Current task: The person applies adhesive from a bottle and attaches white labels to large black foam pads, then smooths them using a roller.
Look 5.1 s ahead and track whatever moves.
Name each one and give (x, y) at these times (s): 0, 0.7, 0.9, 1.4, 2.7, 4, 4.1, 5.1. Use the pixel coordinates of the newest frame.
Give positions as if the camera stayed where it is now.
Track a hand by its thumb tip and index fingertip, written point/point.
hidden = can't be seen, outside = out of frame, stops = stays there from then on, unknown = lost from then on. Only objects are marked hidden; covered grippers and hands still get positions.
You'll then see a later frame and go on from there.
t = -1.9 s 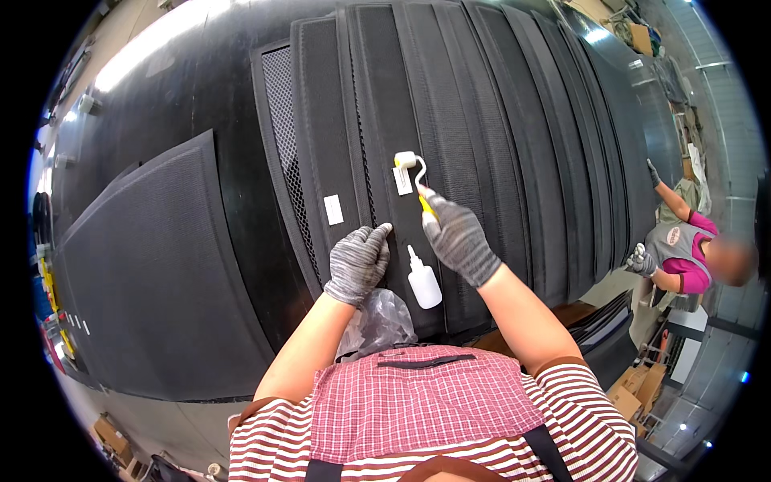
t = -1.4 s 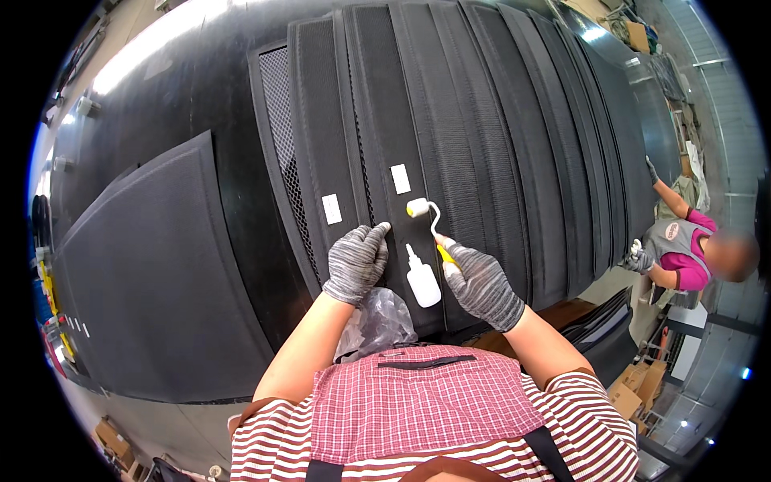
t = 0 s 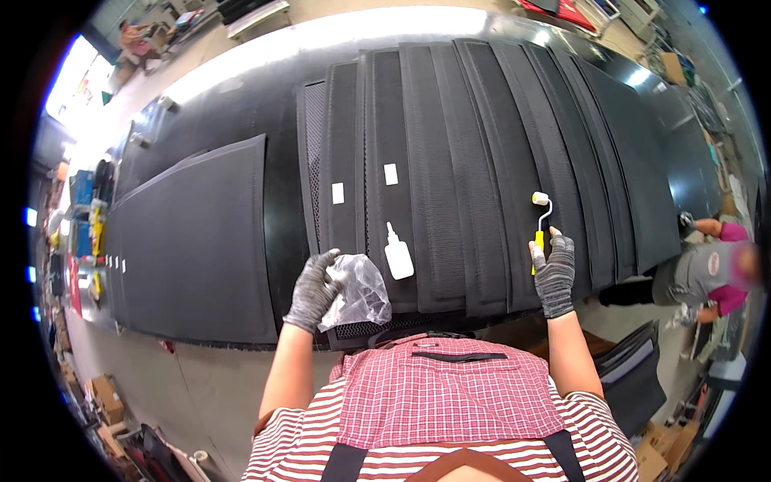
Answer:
white plastic glue bottle: (399, 255) (400, 242) (441, 206) (478, 164) (457, 163) (461, 158) (464, 157) (471, 183)
clear plastic bag of labels: (354, 292) (368, 273) (385, 267) (390, 271) stops
left hand: (348, 279)/(336, 255) (364, 271)/(359, 273) (401, 273)/(384, 265) (423, 225)/(425, 211) stops
right hand: (535, 243)/(551, 230) (399, 258)/(410, 238) (444, 215)/(441, 200) (475, 170)/(478, 164) (455, 178)/(453, 168) (455, 166)/(465, 157) (457, 165)/(469, 156) (465, 193)/(475, 180)

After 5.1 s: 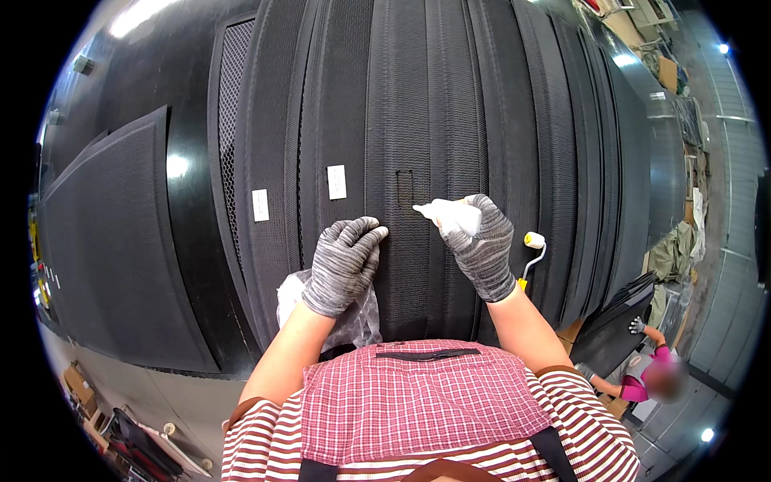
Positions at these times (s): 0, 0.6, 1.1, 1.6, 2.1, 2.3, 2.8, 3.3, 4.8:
white plastic glue bottle: (453, 216) (445, 216) (447, 190) (444, 206) (446, 209) (439, 187) (446, 263) (438, 292) (438, 292)
right hand: (440, 219)/(457, 205) (430, 221)/(444, 206) (433, 194)/(448, 180) (429, 212)/(443, 196) (432, 212)/(444, 198) (427, 193)/(441, 179) (454, 260)/(453, 250) (407, 316)/(399, 304) (378, 298)/(379, 291)

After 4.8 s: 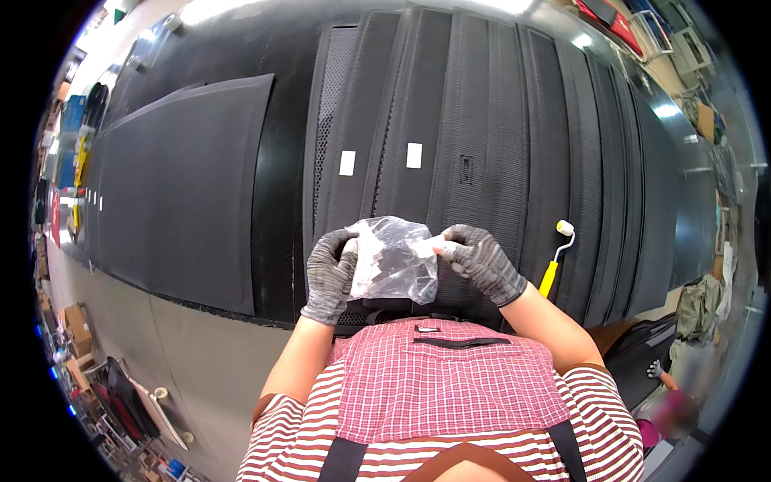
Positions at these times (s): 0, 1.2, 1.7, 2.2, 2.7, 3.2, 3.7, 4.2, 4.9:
small roller with yellow handle: (554, 260) (554, 260) (554, 260) (554, 260) (554, 260) (552, 267) (510, 228) (484, 168) (482, 230)
white rectangular label: hidden (470, 188) (464, 176) (464, 174) stops
left hand: (360, 245)/(358, 237) (440, 198)/(440, 191) (446, 204)/(452, 191) (448, 205)/(458, 187) (449, 201)/(457, 184) (430, 182)/(434, 165) (429, 218)/(438, 206) stops
right hand: (435, 249)/(434, 249) (475, 186)/(475, 186) (469, 172)/(471, 169) (467, 169)/(471, 167) (479, 165)/(486, 153) (539, 282)/(554, 278) (506, 252)/(515, 232) (482, 191)/(488, 168) (484, 248)/(488, 221)

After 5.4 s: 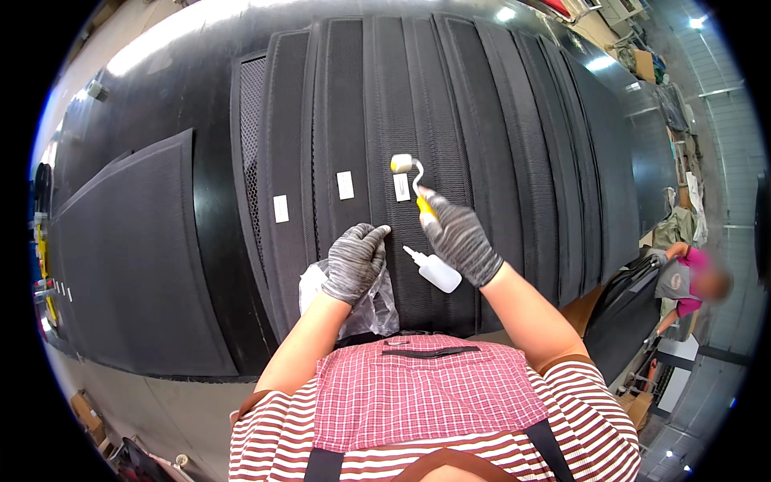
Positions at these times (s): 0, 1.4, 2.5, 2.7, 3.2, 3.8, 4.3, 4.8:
small roller with yellow handle: (419, 194) (390, 255) stops
white plastic glue bottle: (437, 272) (473, 243) (477, 184) (477, 187) (479, 206) (483, 189) (480, 181) (486, 180)
clear plastic bag of labels: (353, 306) (335, 295) (342, 290) stops
left hand: (378, 243)/(386, 228) (414, 286)/(417, 273) (443, 280)/(448, 254) stops
right hand: (424, 217)/(424, 188) (471, 250)/(479, 236) (466, 183)/(480, 175) (464, 188)/(481, 177) (467, 208)/(484, 195) (471, 190)/(488, 179) (470, 180)/(484, 170) (475, 179)/(491, 170)

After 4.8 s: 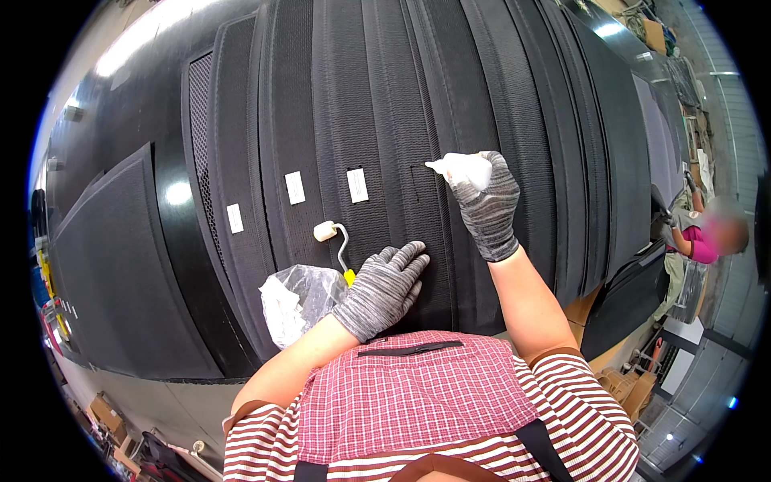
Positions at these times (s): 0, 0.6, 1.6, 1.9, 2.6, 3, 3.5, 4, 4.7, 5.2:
white plastic glue bottle: (465, 170) (467, 188) (459, 203) (470, 199) (456, 199) (459, 195) (450, 186) (476, 203) (411, 296) (407, 301)
clear plastic bag of labels: (302, 301) (302, 301) (302, 301) (302, 301) (302, 301) (302, 301) (302, 301) (302, 301) (310, 304) (311, 286)
right hand: (450, 169)/(471, 156) (452, 189)/(473, 173) (444, 206)/(466, 188) (454, 201)/(477, 184) (440, 201)/(461, 182) (443, 195)/(463, 177) (437, 191)/(454, 171) (477, 202)/(485, 184) (417, 293)/(428, 282) (329, 296)/(314, 284)

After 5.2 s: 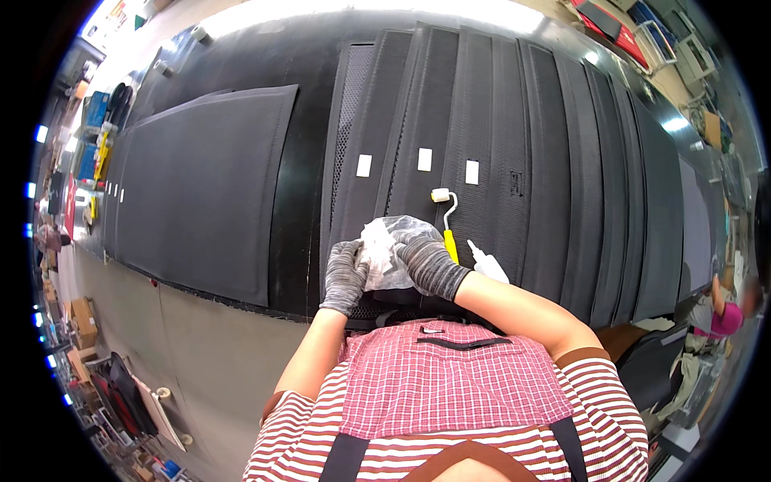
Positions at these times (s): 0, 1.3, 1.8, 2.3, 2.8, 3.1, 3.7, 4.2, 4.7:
white rectangular label: hidden hidden hidden hidden (475, 235) (482, 238) (490, 241) (509, 223) (511, 196)
left hand: (361, 258)/(358, 241) (366, 253)/(363, 240) (373, 250)/(368, 238) (372, 251)/(367, 239) (441, 238)/(442, 232) (487, 239)/(477, 237) (494, 242)/(489, 238) (502, 233)/(497, 221) (498, 227)/(500, 215)
right hand: (408, 265)/(397, 251) (401, 255)/(404, 243) (386, 246)/(386, 236) (408, 243)/(408, 235) (491, 246)/(490, 239) (498, 253)/(503, 230) (502, 241)/(501, 236) (519, 222)/(519, 217) (518, 191)/(520, 188)

